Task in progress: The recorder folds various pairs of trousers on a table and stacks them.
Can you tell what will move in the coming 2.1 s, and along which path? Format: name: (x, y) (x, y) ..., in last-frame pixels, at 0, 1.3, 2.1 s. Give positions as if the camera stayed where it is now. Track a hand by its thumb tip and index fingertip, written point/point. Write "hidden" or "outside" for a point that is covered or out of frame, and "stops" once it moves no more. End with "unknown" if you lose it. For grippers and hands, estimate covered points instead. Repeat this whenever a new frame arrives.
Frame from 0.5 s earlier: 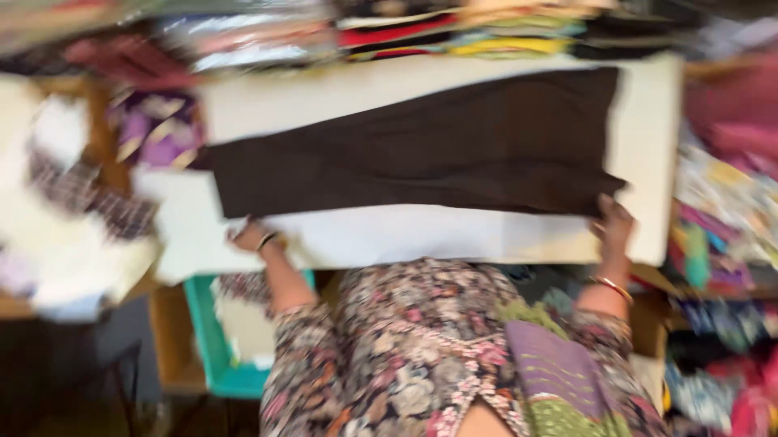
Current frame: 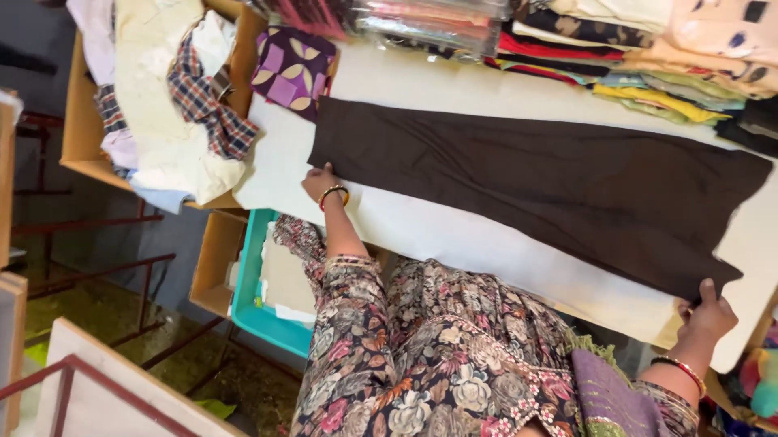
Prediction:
dark brown trousers: (547, 188) (582, 153) (503, 190)
left hand: (329, 162)/(327, 172) (304, 114)/(300, 95) (314, 172)/(308, 147)
right hand: (704, 278)/(698, 289) outside (699, 291)/(711, 291)

